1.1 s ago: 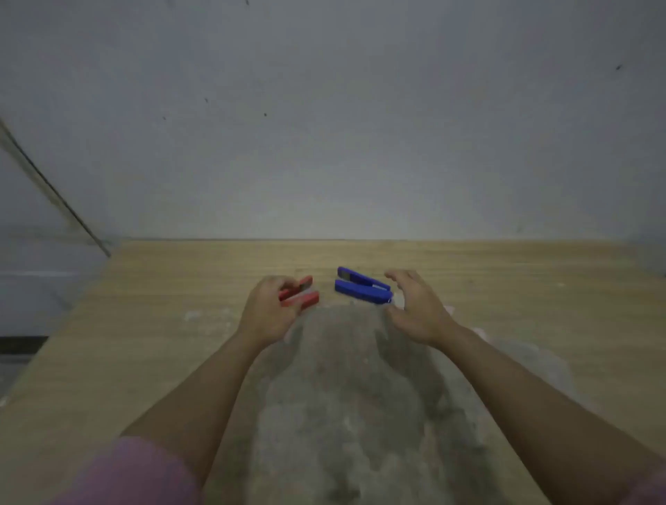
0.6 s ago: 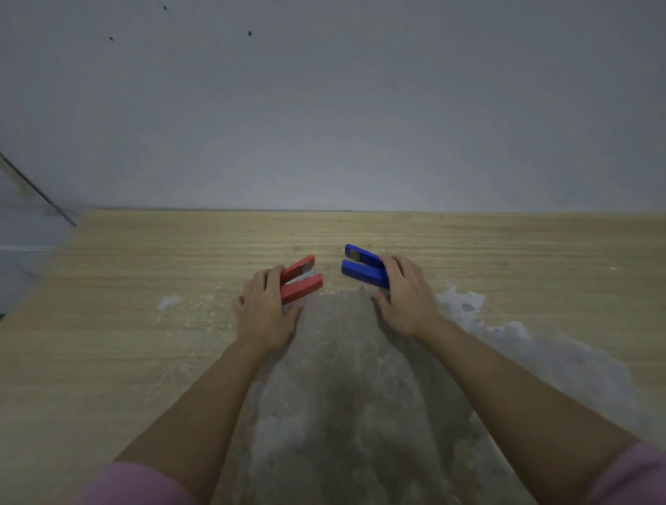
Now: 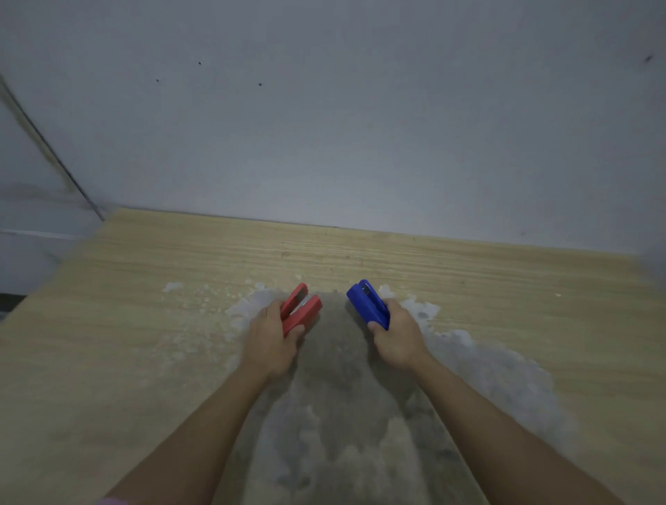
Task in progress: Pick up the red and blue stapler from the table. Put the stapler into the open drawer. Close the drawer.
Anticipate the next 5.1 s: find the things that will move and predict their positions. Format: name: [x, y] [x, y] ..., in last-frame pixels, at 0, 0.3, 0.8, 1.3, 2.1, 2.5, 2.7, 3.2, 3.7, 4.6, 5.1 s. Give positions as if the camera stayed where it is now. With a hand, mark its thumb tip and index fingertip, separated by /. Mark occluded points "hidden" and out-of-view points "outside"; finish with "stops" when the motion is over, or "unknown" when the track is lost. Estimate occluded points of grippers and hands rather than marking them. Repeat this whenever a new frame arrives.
red stapler: [299, 310] [400, 374] outside outside outside outside outside outside hidden hidden hidden
blue stapler: [369, 306] [443, 373] outside outside outside outside outside outside outside outside hidden
left hand: [302, 325]/[288, 303] [398, 365]/[383, 349] outside outside outside outside outside outside outside outside outside
right hand: [371, 321]/[377, 301] [429, 385]/[431, 355] outside outside outside outside outside outside outside outside outside

